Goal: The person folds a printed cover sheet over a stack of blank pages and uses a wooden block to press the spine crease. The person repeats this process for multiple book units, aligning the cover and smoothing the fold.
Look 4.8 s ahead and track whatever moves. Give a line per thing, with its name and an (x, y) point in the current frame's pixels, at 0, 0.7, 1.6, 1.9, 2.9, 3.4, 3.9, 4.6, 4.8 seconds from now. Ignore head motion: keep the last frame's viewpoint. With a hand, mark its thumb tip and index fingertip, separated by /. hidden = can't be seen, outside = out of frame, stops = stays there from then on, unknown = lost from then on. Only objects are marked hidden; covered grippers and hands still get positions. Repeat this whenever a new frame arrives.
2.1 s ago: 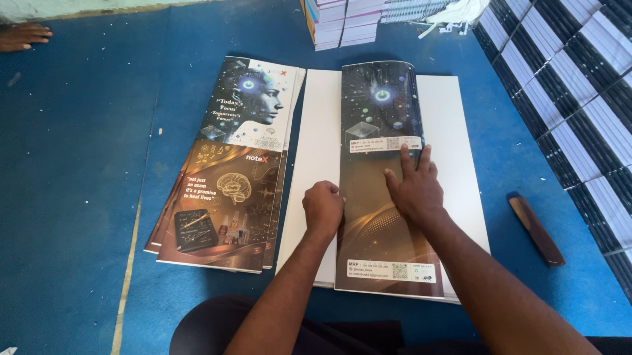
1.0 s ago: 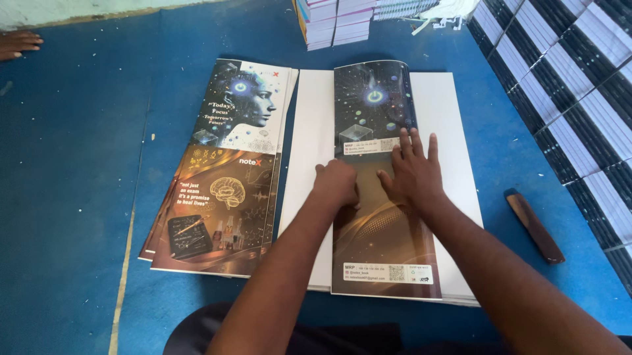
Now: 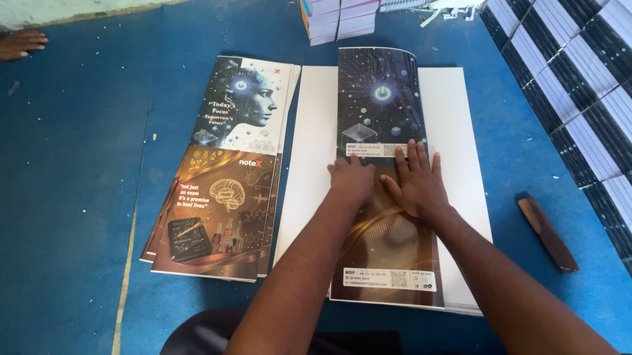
dark wooden block: (546, 232) (546, 232) (546, 232) (543, 230) (434, 194) (428, 203) (430, 172) (431, 141) (428, 133)
left hand: (360, 205)/(366, 170) (371, 212)/(372, 155) (370, 212)/(376, 161) (370, 213)/(376, 161) (370, 209)/(376, 163) (367, 215)/(373, 164) (367, 207)/(373, 162) stops
right hand: (385, 178)/(402, 147) (384, 178)/(408, 146) (490, 191)/(500, 176) (532, 225)/(544, 207) (430, 195)/(414, 175) (425, 208)/(409, 185) (426, 170)/(417, 159) (426, 144)/(420, 133) (427, 137)/(419, 124)

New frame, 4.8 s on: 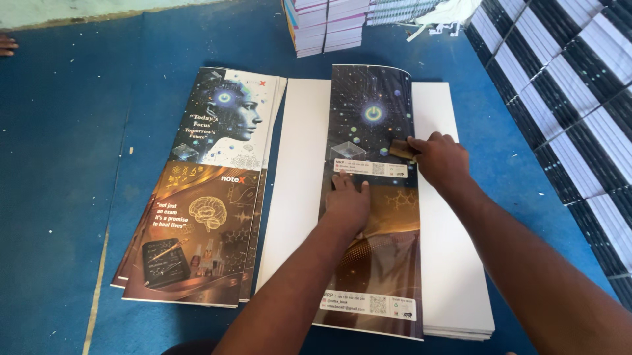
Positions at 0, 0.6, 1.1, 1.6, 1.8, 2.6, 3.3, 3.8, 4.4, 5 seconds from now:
glossy printed cover sheet: (372, 187) (374, 188) (375, 189) (377, 191) (376, 190) (374, 190) (380, 189) (379, 176) stops
dark wooden block: (419, 154) (417, 131) (418, 112) (416, 99) (416, 95) (414, 100) (419, 140) (419, 152) (428, 182) (435, 207)
left hand: (356, 229)/(364, 177) (360, 232)/(364, 179) (362, 212)/(368, 177) (362, 208)/(366, 180) (363, 209)/(366, 180) (362, 209)/(364, 179) (364, 226)/(370, 175) (370, 213)/(368, 165) (370, 182)/(370, 166) (369, 183)/(370, 165)
right hand: (417, 153)/(409, 139) (413, 136)/(410, 119) (419, 116)/(413, 102) (420, 104)/(415, 91) (420, 100)/(415, 87) (412, 107)/(408, 90) (418, 142)/(413, 125) (418, 156)/(408, 136) (426, 182)/(415, 164) (424, 209)/(420, 187)

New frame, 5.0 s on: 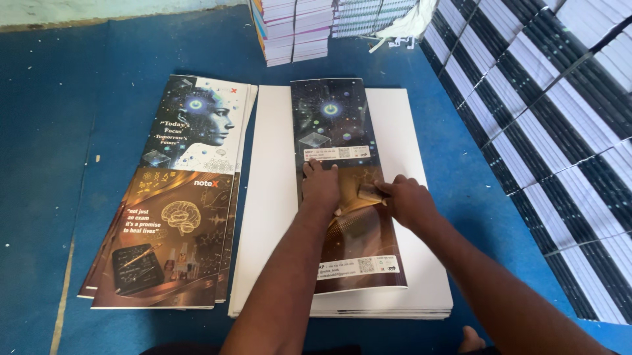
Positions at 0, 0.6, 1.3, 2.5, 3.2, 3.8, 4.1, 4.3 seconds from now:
dark wooden block: (389, 198) (392, 221) (395, 223) (409, 260) (417, 282) (431, 247) (464, 243) (469, 247)
left hand: (333, 182)/(334, 166) (333, 210)/(334, 165) (343, 251)/(332, 187) (344, 251)/(335, 184) (345, 245)/(338, 190) (343, 248)/(334, 202) (344, 249)/(333, 204) (342, 252)/(333, 207)
right hand: (382, 203)/(377, 183) (388, 224)/(380, 206) (390, 223)/(382, 207) (402, 261)/(390, 243) (412, 285)/(397, 266) (427, 244)/(422, 227) (466, 236)/(471, 222) (471, 236)/(476, 222)

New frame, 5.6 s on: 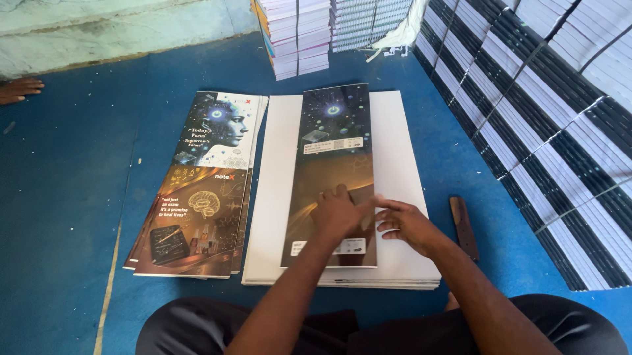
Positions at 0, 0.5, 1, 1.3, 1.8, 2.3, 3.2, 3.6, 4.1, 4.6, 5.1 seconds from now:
glossy printed cover sheet: (334, 168) (320, 161) (294, 150) (269, 152) (209, 167) (197, 177) (204, 177) (209, 179) (207, 174) stops
left hand: (375, 202)/(343, 194) (349, 191)/(342, 164) (286, 171)/(273, 141) (243, 171)/(242, 139) (173, 183)/(180, 156) (158, 206)/(152, 181) (205, 201)/(202, 185) (254, 209)/(249, 209) (259, 208)/(239, 202) (250, 208)/(240, 201) (249, 209)/(247, 205)
right hand: (387, 210)/(376, 201) (376, 219)/(375, 203) (373, 226)/(378, 208) (372, 227)/(379, 209) (373, 226)/(382, 206) (374, 227)/(381, 207) (374, 228)/(376, 212) (382, 226)/(384, 208) (391, 228)/(421, 198) (393, 229)/(422, 213) (416, 202)/(427, 192)

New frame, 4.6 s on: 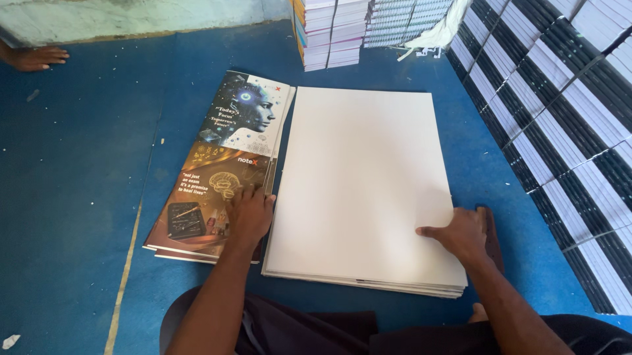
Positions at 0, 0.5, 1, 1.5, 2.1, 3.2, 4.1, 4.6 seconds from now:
glossy printed cover sheet: (364, 177) (368, 178) (370, 178) (381, 179) (405, 183) (389, 179) (383, 171) (374, 165)
left hand: (272, 198)/(262, 190) (271, 199)/(269, 195) (281, 201)/(280, 198) (295, 208)/(294, 192) (317, 209)/(316, 188) (323, 211)/(318, 200) (337, 193)/(333, 209) (339, 198)/(335, 206)
right hand: (416, 233)/(446, 220) (444, 207)/(455, 199) (453, 208)/(459, 199) (473, 192)/(465, 188) (489, 173)/(479, 174) (404, 180)/(401, 162) (357, 205)/(355, 183) (349, 207)/(349, 177)

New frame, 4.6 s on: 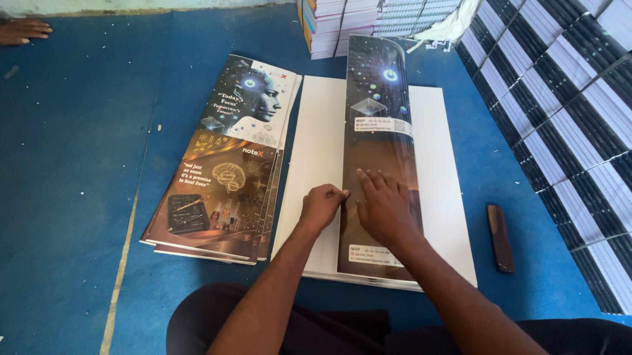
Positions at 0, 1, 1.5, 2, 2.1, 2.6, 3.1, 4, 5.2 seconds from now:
glossy printed cover sheet: (382, 158) (379, 160) (374, 164) (373, 166) (373, 167) (373, 167) (372, 167) (369, 167) (365, 165)
left hand: (347, 192)/(341, 200) (340, 195)/(320, 180) (337, 195)/(321, 186) (335, 197)/(322, 186) (334, 197)/(322, 186) (333, 197)/(323, 185) (331, 196)/(323, 184) (347, 187)/(348, 161) (354, 205)/(352, 155)
right hand: (359, 202)/(360, 170) (384, 165)/(404, 136) (377, 169)/(398, 139) (372, 172)/(393, 141) (372, 172)/(392, 141) (371, 172)/(391, 143) (371, 173)/(390, 144) (369, 172)/(388, 144) (362, 167)/(393, 139)

